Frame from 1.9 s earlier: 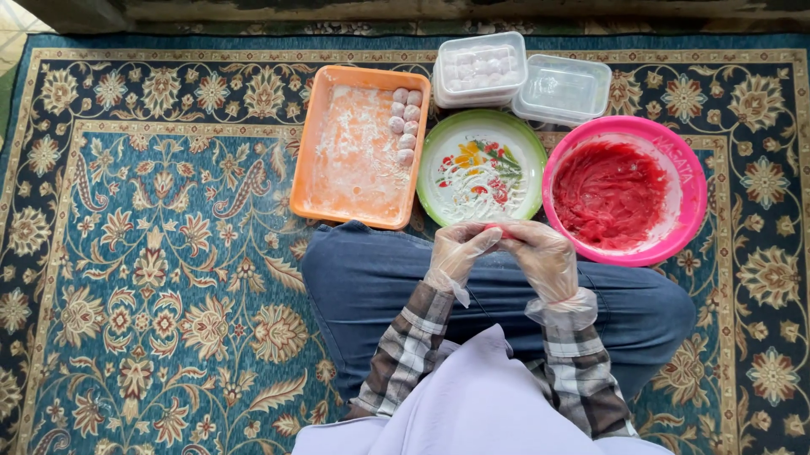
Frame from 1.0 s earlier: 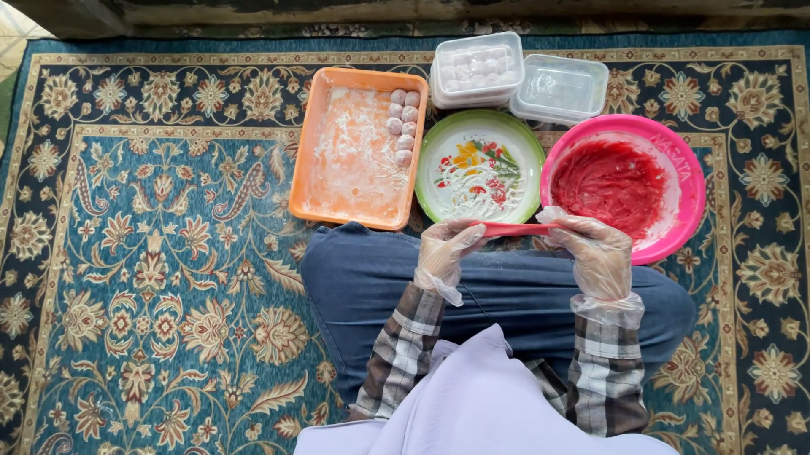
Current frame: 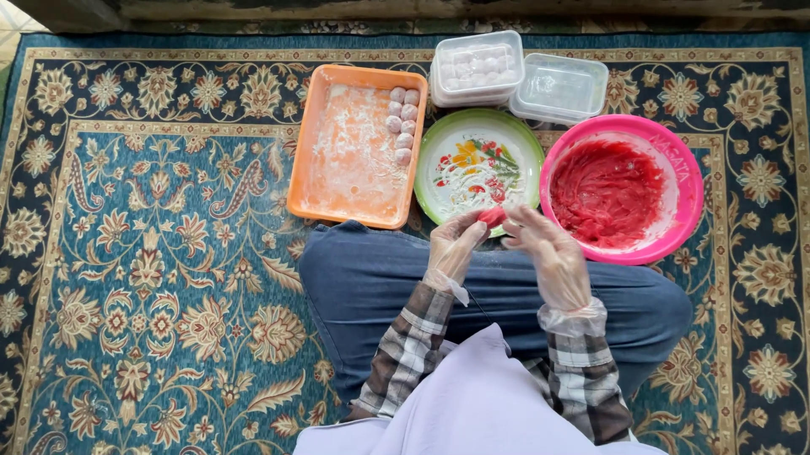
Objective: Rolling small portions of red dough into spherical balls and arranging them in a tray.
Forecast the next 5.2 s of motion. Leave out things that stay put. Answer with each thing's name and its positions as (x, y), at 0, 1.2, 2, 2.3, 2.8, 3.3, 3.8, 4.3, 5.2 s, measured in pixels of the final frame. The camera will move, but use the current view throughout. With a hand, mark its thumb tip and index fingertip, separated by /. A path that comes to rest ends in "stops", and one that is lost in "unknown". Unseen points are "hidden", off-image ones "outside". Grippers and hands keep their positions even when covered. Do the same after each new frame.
small red dough ball: (492, 217) (522, 232) (496, 216) (508, 223) (510, 233) (523, 229) (515, 213) (501, 220) (521, 232)
left hand: (490, 219)/(487, 208) (488, 227)/(483, 221) (505, 225)/(495, 207) (503, 230)/(500, 214) (504, 229)/(495, 221) (489, 225)/(483, 219) (499, 220)/(493, 210) stops
right hand: (521, 232)/(521, 199) (557, 235)/(565, 216) (508, 247)/(514, 204) (511, 237)/(523, 205) (523, 237)/(528, 223) (565, 232)/(571, 216) (527, 226)/(532, 199) (519, 231)/(537, 195) (548, 235)/(555, 221)

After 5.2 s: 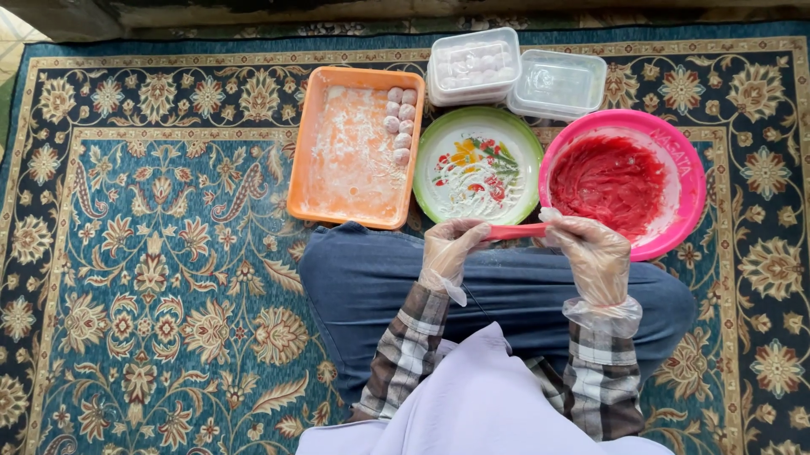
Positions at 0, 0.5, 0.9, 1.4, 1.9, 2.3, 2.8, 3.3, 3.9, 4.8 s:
small red dough ball: (516, 231) (512, 228) (499, 220) (499, 222) (498, 216) (498, 210) (505, 217) (513, 224) (506, 223) (494, 220)
left hand: (492, 225)/(484, 222) (481, 219)/(476, 214) (487, 213)/(500, 213) (497, 224)/(501, 210) (463, 210)/(496, 202) (475, 217)/(503, 206) (458, 213)/(506, 204) (440, 221)/(506, 213) (450, 223)/(523, 214) (444, 221)/(501, 211)
right hand: (543, 233)/(550, 219) (547, 231)/(556, 211) (503, 232)/(508, 206) (518, 213)/(530, 178) (451, 280)/(466, 230) (483, 215)/(500, 169) (480, 245)/(503, 196) (501, 231)/(525, 187) (502, 205)/(525, 156) (477, 234)/(497, 180)

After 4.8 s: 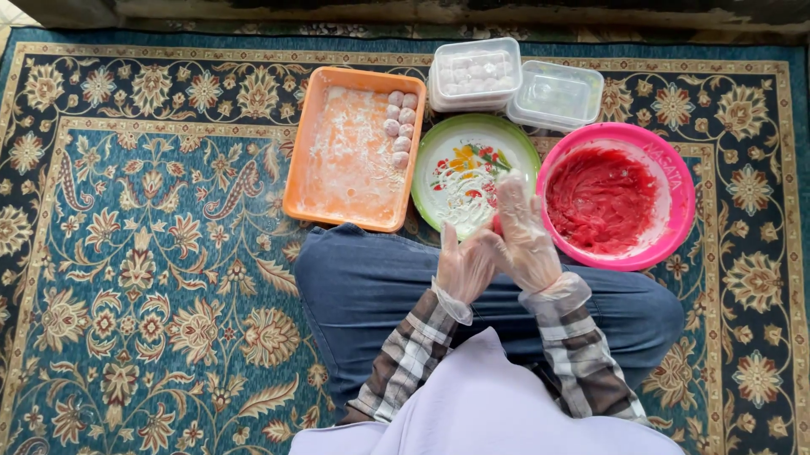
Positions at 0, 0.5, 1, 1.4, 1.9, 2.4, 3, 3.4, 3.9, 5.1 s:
small red dough ball: (497, 224) (491, 228) (484, 233) (481, 238) (477, 244) (476, 248) (474, 253) (479, 241) (478, 256) hidden
left hand: (446, 223)/(503, 215) (444, 209)/(494, 202) (445, 211)/(492, 196) (453, 211)/(493, 201) (453, 213)/(491, 200) (462, 219)/(502, 209) (449, 217)/(487, 203) (467, 222)/(498, 210) (453, 214)/(489, 201) (445, 224)/(485, 209)
right hand: (480, 236)/(502, 184) (446, 308)/(459, 245) (472, 281)/(492, 223) (448, 287)/(466, 221) (457, 313)/(480, 248) (456, 304)/(468, 244) (460, 319)/(475, 256) (465, 267)/(481, 202) (490, 310)/(494, 240) (448, 318)/(465, 255)

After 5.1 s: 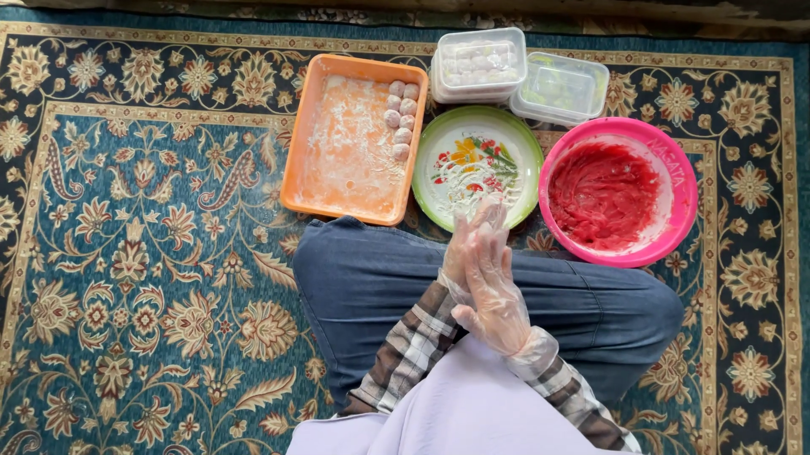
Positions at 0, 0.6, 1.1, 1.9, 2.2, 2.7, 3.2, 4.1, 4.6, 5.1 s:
small red dough ball: hidden (487, 235) (490, 217) (492, 198) (481, 191) (481, 191) (484, 192) (480, 192) (482, 195) (483, 184)
left hand: (448, 216)/(489, 201) (449, 216)/(489, 196) (453, 217)/(487, 202) (399, 196)/(432, 185) (413, 196)/(433, 191) (473, 216)/(467, 198) (493, 199)/(486, 209) (467, 188)/(462, 166) (457, 185)/(455, 189) (455, 202)/(452, 175)
right hand: (452, 312)/(470, 248) (476, 281)/(500, 222) (456, 269)/(472, 208) (499, 193)/(501, 188) (502, 190)/(499, 185) (626, 196)/(614, 183) (616, 198)/(602, 189) (585, 196)/(576, 183) (493, 174)/(497, 157) (500, 182)/(487, 175)

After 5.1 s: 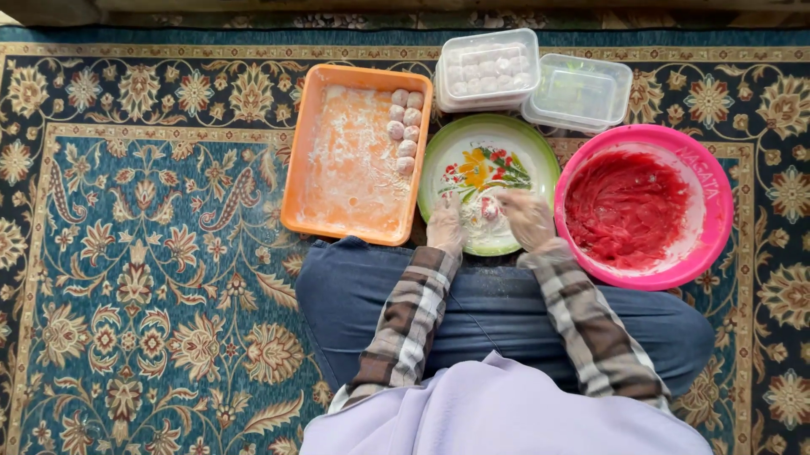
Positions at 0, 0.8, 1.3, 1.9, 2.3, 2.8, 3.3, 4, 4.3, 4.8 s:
small red dough ball: (489, 209) (491, 206) (493, 211) (480, 212) (468, 209) (463, 217) (462, 221) (458, 219) (462, 218) (468, 222)
left hand: (460, 224)/(456, 195) (499, 224)/(500, 202) (502, 219)/(497, 217) (488, 217)/(478, 218) (470, 211)/(467, 208) (473, 220)/(468, 213) (456, 217)/(458, 213) (454, 210)/(451, 214) (463, 217)/(463, 212) (478, 227)/(469, 216)
right hand: (507, 206)/(494, 199) (519, 232)/(512, 222) (522, 232)/(514, 220) (523, 232)/(515, 220) (524, 236)/(517, 223) (523, 236)/(519, 223) (523, 239)/(519, 228) (521, 238)/(517, 227) stops

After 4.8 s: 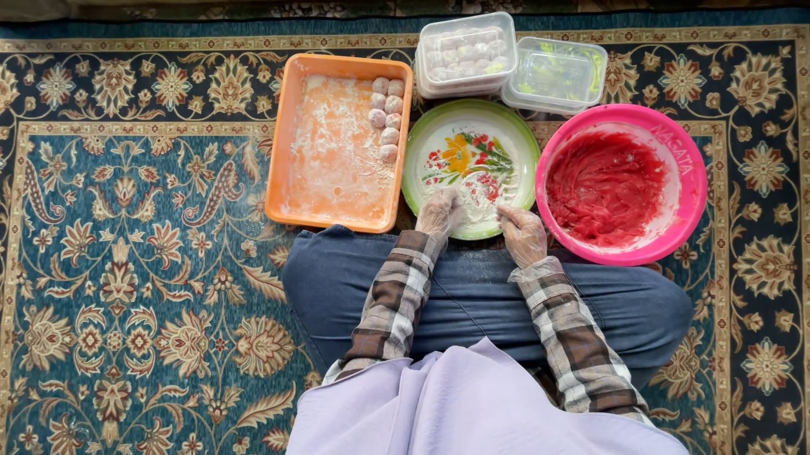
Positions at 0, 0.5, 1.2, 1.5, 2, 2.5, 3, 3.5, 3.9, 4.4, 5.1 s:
small red dough ball: (454, 206) (450, 202) (451, 203) (455, 199) (391, 159) (364, 130) (365, 124) (378, 137) stops
left hand: (464, 210)/(455, 200) (463, 214)/(450, 197) (463, 213)/(450, 196) (464, 215)/(462, 196) (396, 153)/(398, 159) (375, 124)/(377, 125) (381, 121)/(381, 124) (370, 155)/(374, 167) (411, 178)/(401, 185) (412, 185)/(402, 200) (533, 200)/(530, 195)
right hand: (503, 218)/(498, 207) (503, 219)/(499, 208) (502, 218)/(497, 208) (500, 218)/(496, 207) (501, 221)/(496, 208) (503, 218)/(499, 206) (503, 213)/(500, 201) (504, 216)/(500, 204) (504, 218)/(500, 206) (553, 193)/(546, 186) (579, 223)/(593, 190)

